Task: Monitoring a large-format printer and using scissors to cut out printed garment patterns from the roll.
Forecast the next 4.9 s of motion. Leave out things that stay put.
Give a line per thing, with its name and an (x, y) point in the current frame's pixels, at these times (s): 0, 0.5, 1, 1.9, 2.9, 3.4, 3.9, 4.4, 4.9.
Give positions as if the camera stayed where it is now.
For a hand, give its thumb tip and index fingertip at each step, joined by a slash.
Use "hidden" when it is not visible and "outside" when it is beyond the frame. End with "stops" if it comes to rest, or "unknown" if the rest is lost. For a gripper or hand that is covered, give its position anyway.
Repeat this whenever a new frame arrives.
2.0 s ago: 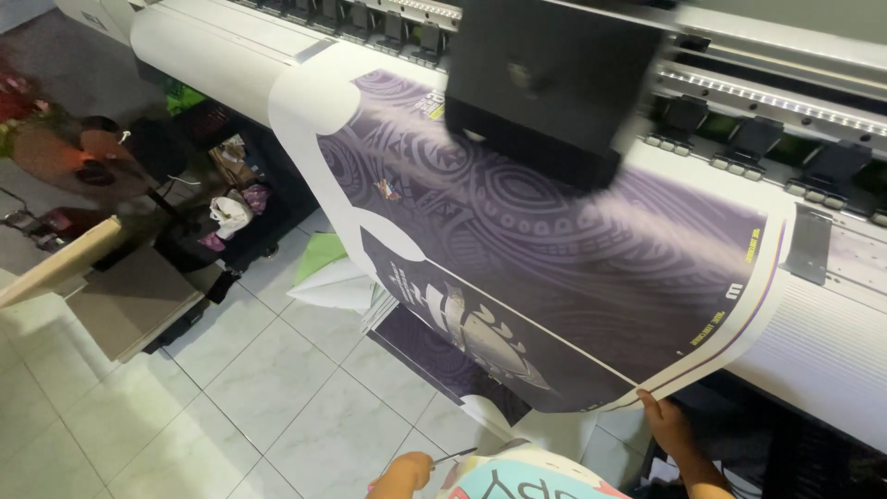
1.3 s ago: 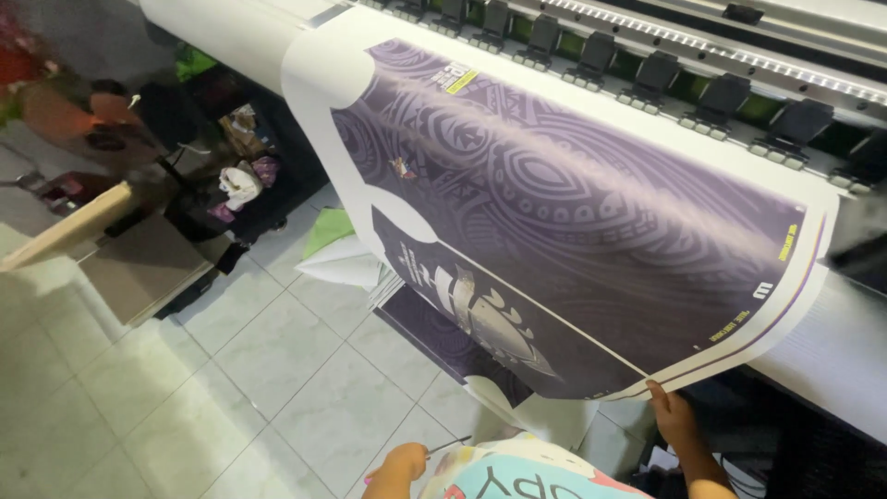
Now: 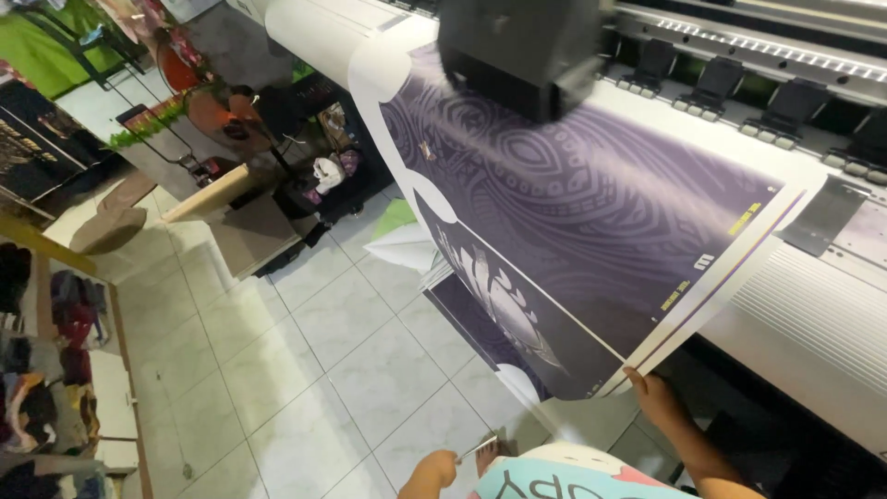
pink-handled scissors: (471, 450) (466, 433) (462, 417) (461, 404) (617, 435) (736, 481) (752, 493) outside (756, 482)
right hand: (625, 368)/(648, 398) (620, 373)/(624, 394) (616, 379)/(619, 390) (652, 380)/(648, 384) (625, 460)/(637, 442) outside/(767, 498) outside outside outside

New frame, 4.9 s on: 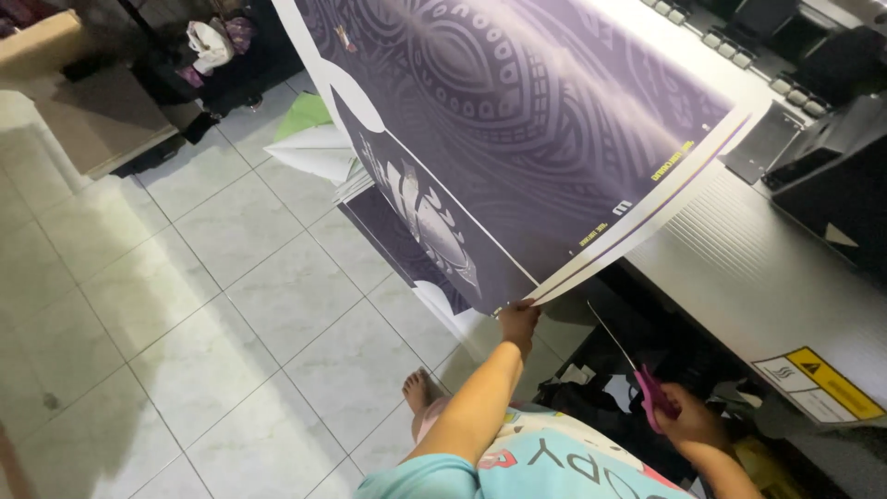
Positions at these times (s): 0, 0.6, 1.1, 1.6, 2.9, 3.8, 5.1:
pink-handled scissors: (640, 377) (617, 374) (618, 387) (630, 394) (618, 389) stops
left hand: (541, 307)/(535, 300) (521, 304)/(534, 301) (527, 304)/(525, 304) (525, 303)/(523, 305) (521, 308)/(515, 306) (517, 311)/(511, 308) (515, 316)/(509, 317)
right hand: (651, 408)/(650, 395) (631, 408)/(628, 394) (629, 424)/(634, 402) stops

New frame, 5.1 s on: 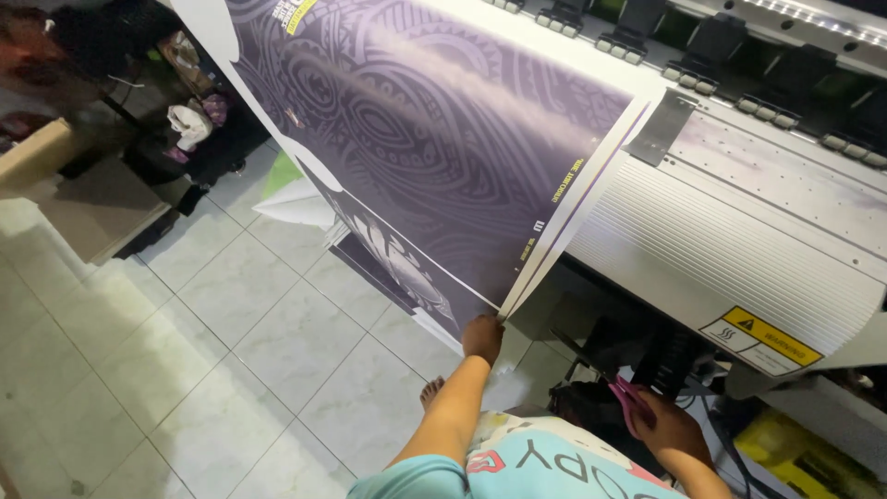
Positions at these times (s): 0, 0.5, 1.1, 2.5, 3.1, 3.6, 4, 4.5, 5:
pink-handled scissors: (615, 387) (619, 393) (620, 388) (548, 358) (542, 357) (546, 357) (509, 331) (502, 325) (499, 312)
purple printed garment pattern sheet: (396, 263) (391, 266) (403, 276) (405, 282) (408, 285) (416, 282) (416, 280) (420, 279) (411, 277)
left hand: (501, 327)/(496, 329) (500, 328)/(495, 329) (495, 332)/(490, 333) (500, 342)/(491, 336) (501, 343)/(484, 335) (512, 337)/(505, 343) (514, 340)/(502, 349) (517, 354)/(502, 363) (499, 367)/(499, 369)
right hand: (634, 416)/(636, 391) (638, 418)/(636, 396) (638, 413)/(638, 390) (560, 380)/(567, 362) (553, 375)/(557, 362) (558, 372)/(563, 359) (517, 351)/(526, 339) (508, 338)/(514, 328) (505, 323)/(510, 315)

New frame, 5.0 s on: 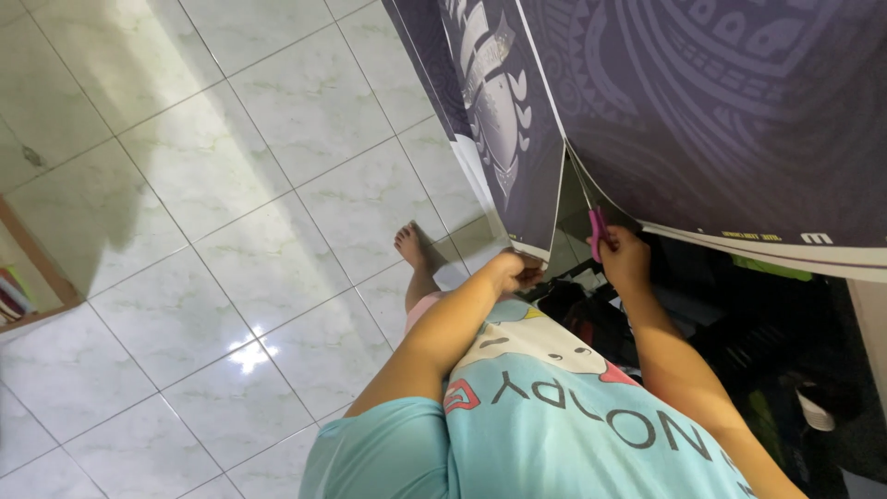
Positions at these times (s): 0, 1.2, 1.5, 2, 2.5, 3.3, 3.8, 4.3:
pink-handled scissors: (595, 220) (545, 138) (538, 122) (527, 100) (500, 52) (475, 1) outside outside
purple printed garment pattern sheet: (496, 111) (481, 92) (470, 74) (460, 63) (452, 56) (413, 53) (401, 54) (388, 48)
left hand: (545, 262)/(540, 261) (446, 253)/(430, 232) (426, 258)/(416, 237) (399, 264)/(394, 251) (383, 264)/(376, 241) (352, 266)/(342, 248) (335, 273)/(332, 257) (321, 277)/(313, 269)
right hand: (597, 238)/(604, 230) (540, 159)/(553, 151) (532, 145)/(547, 139) (521, 122)/(533, 113) (498, 75)/(514, 71) (472, 21)/(477, 36) outside/(455, 2) outside

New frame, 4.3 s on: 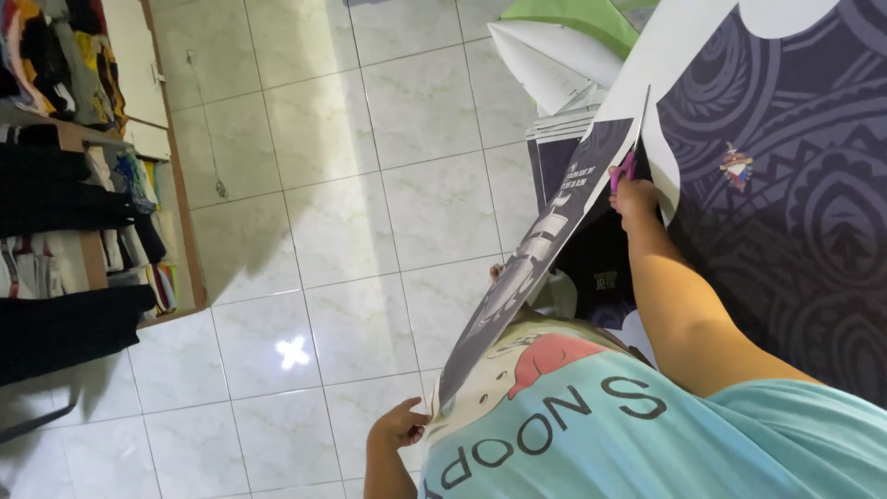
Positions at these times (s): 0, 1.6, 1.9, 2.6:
pink-handled scissors: (629, 158) (612, 78) (616, 109) (538, 451)
purple printed garment pattern sheet: (543, 238) hidden hidden (502, 300)
right hand: (609, 168)/(614, 188) (611, 103)/(613, 83) (593, 134)/(604, 139) (553, 441)/(553, 454)

